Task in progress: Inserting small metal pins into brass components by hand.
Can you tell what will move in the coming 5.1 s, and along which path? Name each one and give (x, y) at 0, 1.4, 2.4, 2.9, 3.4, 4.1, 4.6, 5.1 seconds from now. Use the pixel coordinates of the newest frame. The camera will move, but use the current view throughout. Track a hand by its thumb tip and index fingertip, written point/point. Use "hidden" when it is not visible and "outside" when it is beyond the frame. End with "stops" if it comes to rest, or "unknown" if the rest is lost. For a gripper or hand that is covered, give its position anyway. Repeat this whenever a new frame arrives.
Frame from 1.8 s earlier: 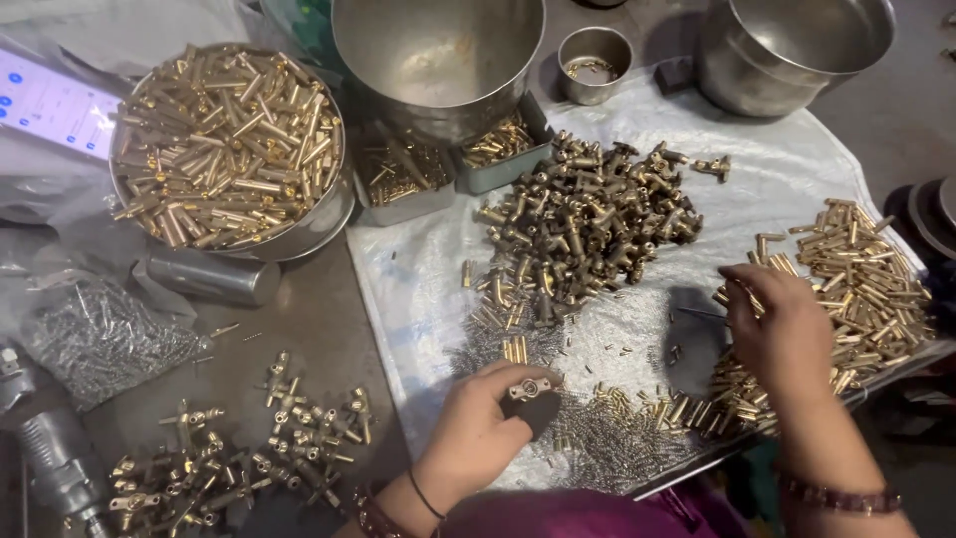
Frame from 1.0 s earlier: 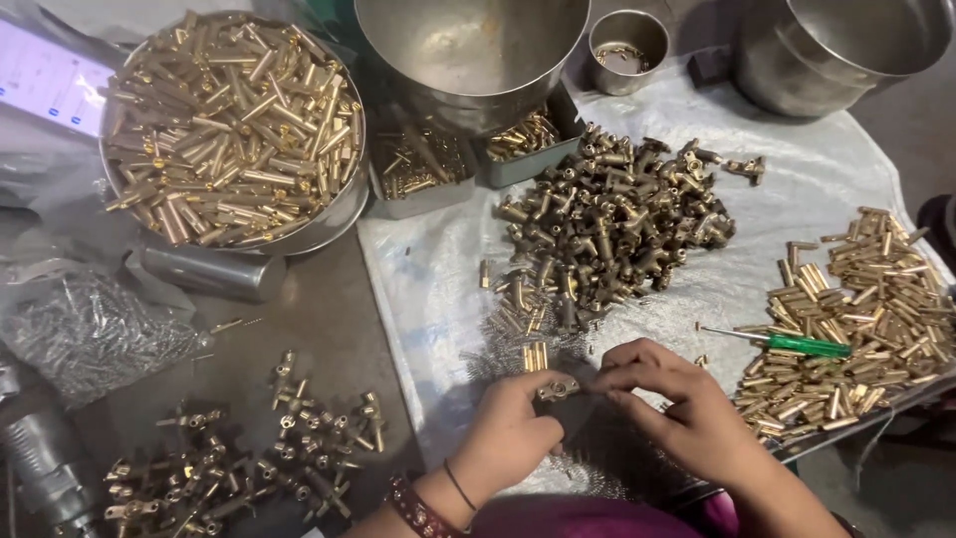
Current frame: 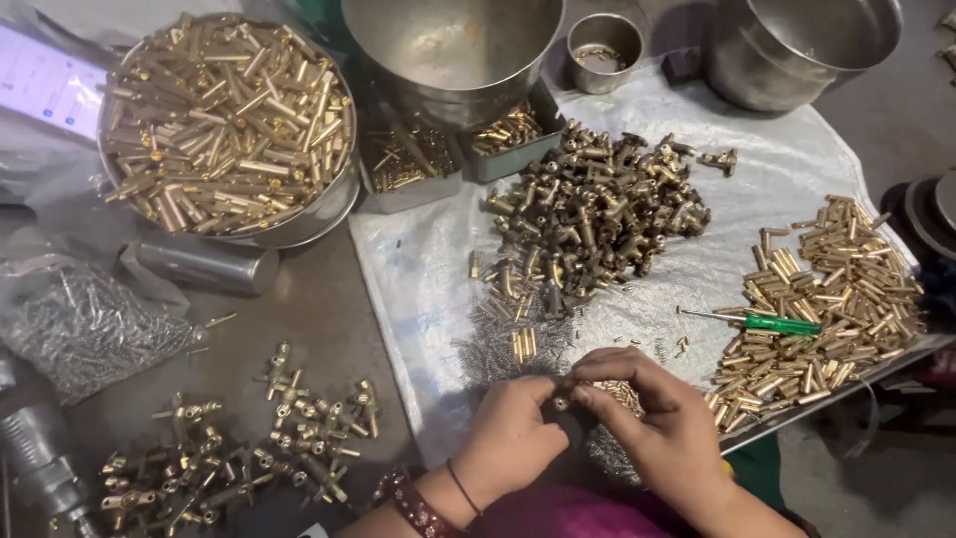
brass valve body with flange: (560, 400) (531, 376) hidden hidden hidden hidden hidden hidden
brass valve body with flange: hidden hidden hidden hidden (385, 405) (262, 415) (503, 423) (558, 424)
left hand: (567, 422)/(567, 409) (515, 357)/(535, 380) (539, 389)/(566, 386) (517, 385)/(534, 347) (383, 442)/(402, 394) (264, 452)/(260, 401) (477, 444)/(503, 409) (548, 449)/(562, 431)
right hand: (590, 393)/(580, 377) (557, 403)/(553, 381) (644, 263)/(652, 249) (614, 335)/(614, 312) (561, 358)/(557, 342) (578, 365)/(581, 349) (636, 363)/(633, 340) (573, 374)/(573, 355)

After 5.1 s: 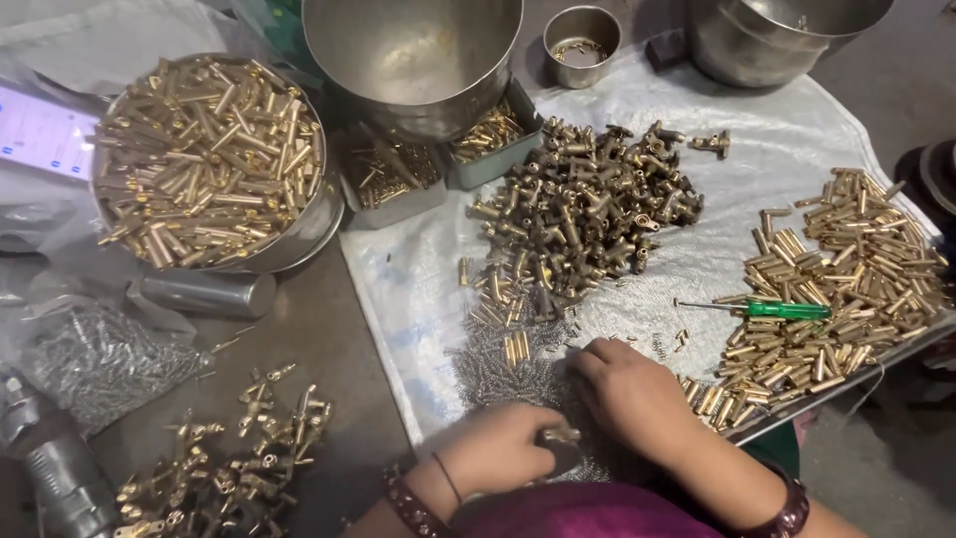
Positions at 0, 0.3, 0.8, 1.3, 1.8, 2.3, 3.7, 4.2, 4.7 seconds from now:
brass valve body with flange: (562, 435) (573, 395) (561, 403) (546, 362) (573, 399) (575, 407) (531, 385) (534, 387) hidden
left hand: (551, 461)/(567, 441) (568, 432)/(593, 409) (569, 436)/(588, 404) (554, 385)/(567, 348) (566, 429)/(589, 394) (582, 436)/(597, 416) (526, 360)/(548, 390) (520, 365)/(543, 383) (528, 380)/(550, 390)
right hand: (575, 382)/(574, 362) (598, 380)/(590, 356) (631, 358)/(626, 330) (748, 255)/(761, 234) (595, 372)/(590, 370) (598, 386)/(597, 380) (595, 338)/(583, 318) (563, 396)/(564, 374) (548, 409)/(548, 389)

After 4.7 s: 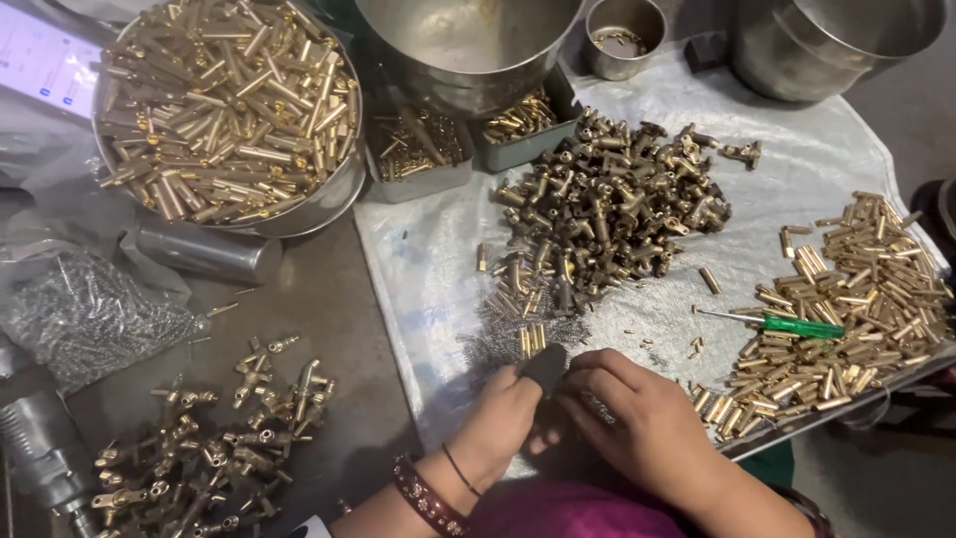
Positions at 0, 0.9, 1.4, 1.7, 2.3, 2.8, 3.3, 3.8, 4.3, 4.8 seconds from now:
brass valve body with flange: hidden hidden hidden hidden hidden (582, 385) (519, 359) (534, 437) (518, 372) (462, 356)
pile of dark brass valve bodies: (615, 202) (593, 207) (591, 217) (579, 229) stops
left hand: (541, 374)/(563, 386) (548, 394)/(582, 381) (563, 388)/(592, 380) (556, 403)/(582, 391) (542, 408)/(567, 391) (573, 429)/(585, 378) (521, 401)/(540, 362) (532, 458)/(533, 442) (527, 398)/(541, 375) (473, 376)/(482, 345)
right hand: (569, 406)/(572, 386) (677, 146)/(671, 138) (671, 243)/(666, 205) (675, 272)/(669, 237) (638, 392)/(635, 358) (628, 396)/(626, 348) (605, 470)/(590, 456) (590, 456)/(568, 433) (598, 361)/(590, 339) (582, 467)/(560, 433)

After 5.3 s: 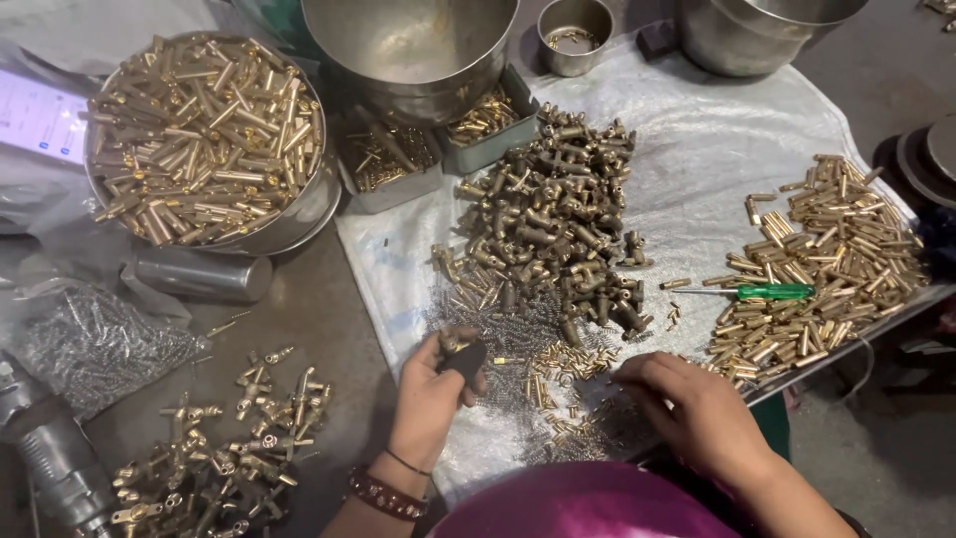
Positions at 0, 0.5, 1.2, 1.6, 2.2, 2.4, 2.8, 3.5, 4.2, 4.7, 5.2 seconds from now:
brass valve body with flange: (453, 344) (558, 390) (528, 375) (538, 382) (534, 373) (530, 372) (532, 373) (530, 373) (530, 375) (543, 400) (530, 375)
small steel spring: hidden hidden (564, 385) (579, 391) (565, 380) (562, 377) (565, 379) (559, 382) (559, 382) (555, 406) (563, 388)
left hand: (466, 372)/(479, 335) (562, 418)/(575, 395) (540, 404)/(548, 370) (561, 411)/(566, 389) (541, 408)/(560, 377) (542, 407)/(556, 381) (537, 411)/(556, 382) (537, 408)/(551, 388) (535, 409)/(553, 385) (553, 420)/(551, 403) (547, 408)/(557, 379)
right hand: (633, 396)/(619, 370) (599, 394)/(591, 369) (576, 398)/(572, 376) (591, 397)/(591, 379) (580, 388)/(576, 374) (578, 388)/(573, 372) (582, 392)/(576, 375) (574, 397)/(570, 378) (574, 396)/(570, 378) (568, 419)/(564, 399) (580, 401)/(577, 383)

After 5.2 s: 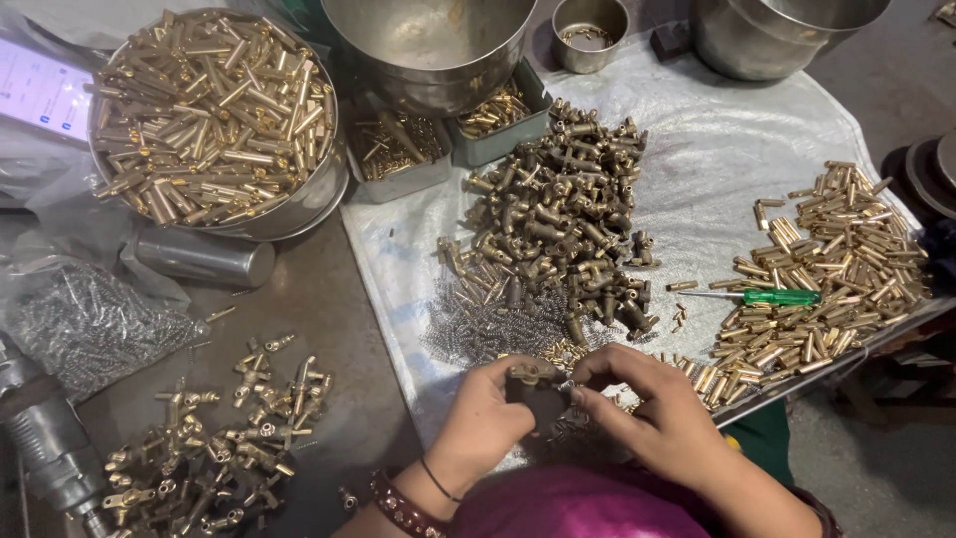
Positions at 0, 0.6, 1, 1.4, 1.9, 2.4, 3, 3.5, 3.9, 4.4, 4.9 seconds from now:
brass valve body with flange: (532, 374) (525, 383) (529, 394) (529, 406) (518, 382) (519, 379) (520, 381) (520, 381) (525, 384) (535, 407) (536, 411)
small steel spring: (566, 387) (563, 382) (567, 391) (577, 413) (567, 387) hidden hidden hidden hidden hidden hidden
left hand: (548, 406)/(558, 378) (551, 402)/(555, 383) (555, 407)/(554, 389) (569, 425)/(571, 404) (550, 405)/(564, 377) (550, 401)/(560, 381) (558, 397)/(562, 385) (554, 395)/(560, 384) (550, 405)/(565, 384) (542, 424)/(553, 400) (552, 434)/(555, 415)
right hand: (583, 400)/(580, 383) (580, 395)/(577, 385) (584, 396)/(573, 400) (589, 410)/(572, 413) (583, 404)/(587, 385) (579, 406)/(581, 384) (578, 401)/(572, 395) (578, 397)/(571, 402) (599, 373)/(592, 363) (568, 418)/(560, 400) (561, 424)/(556, 410)

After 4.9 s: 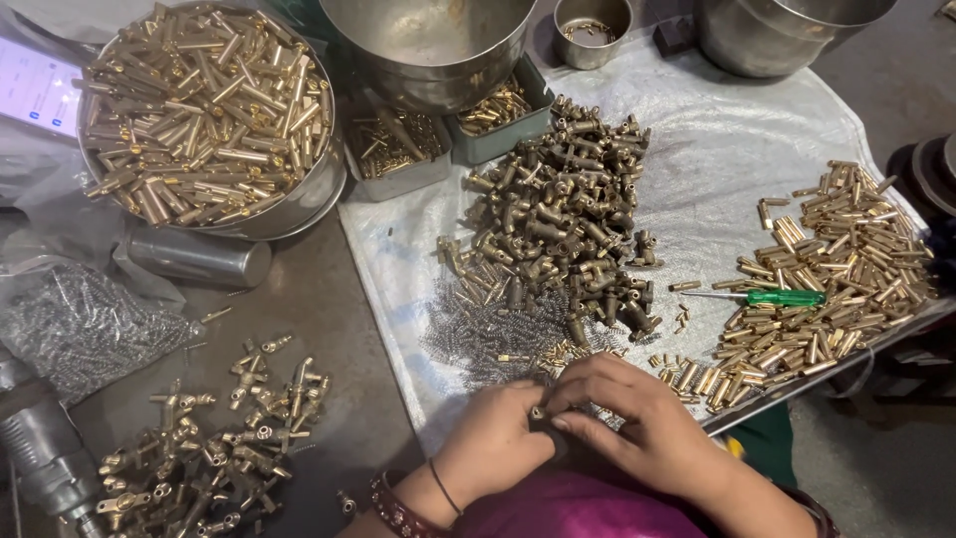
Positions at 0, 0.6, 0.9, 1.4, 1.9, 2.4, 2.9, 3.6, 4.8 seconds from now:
left hand: (552, 436)/(555, 417) (556, 437)/(557, 415) (558, 435)/(559, 413) (554, 434)/(561, 416) (554, 436)/(560, 412) (543, 423)/(569, 404) stops
right hand: (562, 426)/(556, 412) (565, 423)/(557, 404) (566, 421)/(559, 402) (567, 418)/(560, 400) (567, 423)/(557, 407) (674, 330)/(681, 294) (718, 342)/(719, 314) (679, 339)/(687, 319) (596, 402)/(589, 381)

